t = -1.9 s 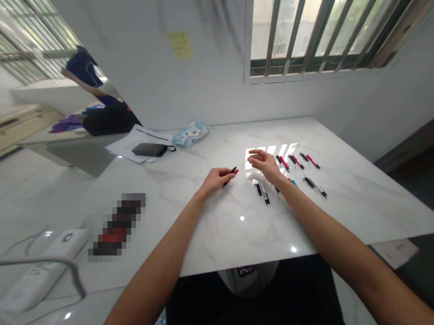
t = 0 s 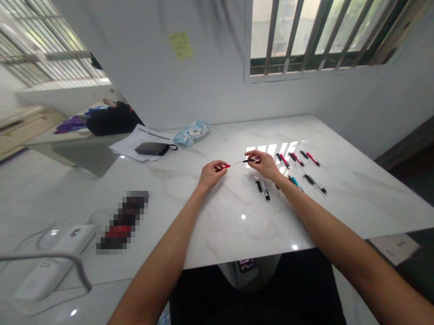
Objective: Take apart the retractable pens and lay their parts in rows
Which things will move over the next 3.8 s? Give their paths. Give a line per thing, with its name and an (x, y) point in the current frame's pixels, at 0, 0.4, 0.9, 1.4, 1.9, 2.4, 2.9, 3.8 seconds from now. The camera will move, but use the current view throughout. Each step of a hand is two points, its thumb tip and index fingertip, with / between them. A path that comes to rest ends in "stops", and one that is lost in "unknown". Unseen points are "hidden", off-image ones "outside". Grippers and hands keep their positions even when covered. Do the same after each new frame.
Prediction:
black pen grip section: (250, 160) (247, 163) (241, 166) (241, 166) (242, 167) (241, 167) (242, 167) (238, 173)
left hand: (227, 169)/(229, 167) (227, 170)/(229, 168) (233, 171)/(235, 168) (234, 171)/(235, 168) (234, 172)/(236, 168) (235, 171)/(237, 168) (235, 171)/(237, 168) (230, 163)/(231, 160)
right hand: (249, 162)/(245, 156) (247, 164)/(243, 158) (243, 168)/(241, 164) (245, 166)/(245, 168) (245, 166)/(246, 169) (244, 165)/(247, 168) (245, 166)/(246, 170) (237, 170)/(241, 174)

